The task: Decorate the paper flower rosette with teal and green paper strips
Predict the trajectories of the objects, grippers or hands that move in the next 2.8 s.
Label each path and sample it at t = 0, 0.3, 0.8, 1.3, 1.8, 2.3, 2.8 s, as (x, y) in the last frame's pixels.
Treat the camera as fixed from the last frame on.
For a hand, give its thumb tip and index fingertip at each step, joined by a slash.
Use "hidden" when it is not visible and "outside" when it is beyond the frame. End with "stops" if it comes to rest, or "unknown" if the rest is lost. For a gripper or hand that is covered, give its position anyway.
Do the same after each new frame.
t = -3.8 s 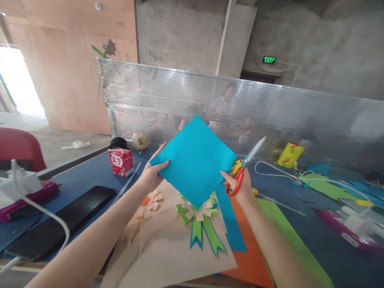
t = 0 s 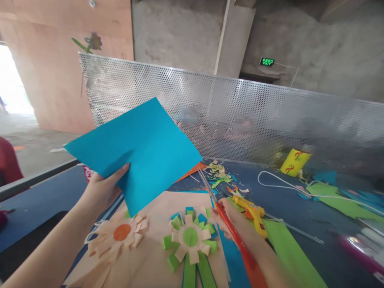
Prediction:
right hand: (205, 212)/(215, 213) (205, 212)/(215, 213) (209, 213)/(218, 215) (208, 211)/(219, 214) (208, 214)/(218, 217) (206, 219)/(217, 221) (205, 216)/(217, 220)

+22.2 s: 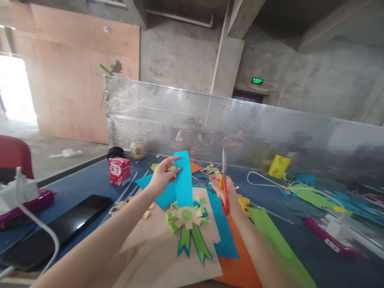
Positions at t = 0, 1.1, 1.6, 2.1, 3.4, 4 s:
red-handled scissors: (224, 182) hidden (203, 196) (202, 197) hidden (197, 202)
teal paper strip: (184, 178) (155, 164) (147, 161) stops
left hand: (182, 167)/(180, 156) (165, 165)/(160, 179) (160, 163)/(155, 175) (161, 164)/(154, 179) (158, 162)/(151, 170) (160, 164)/(155, 170)

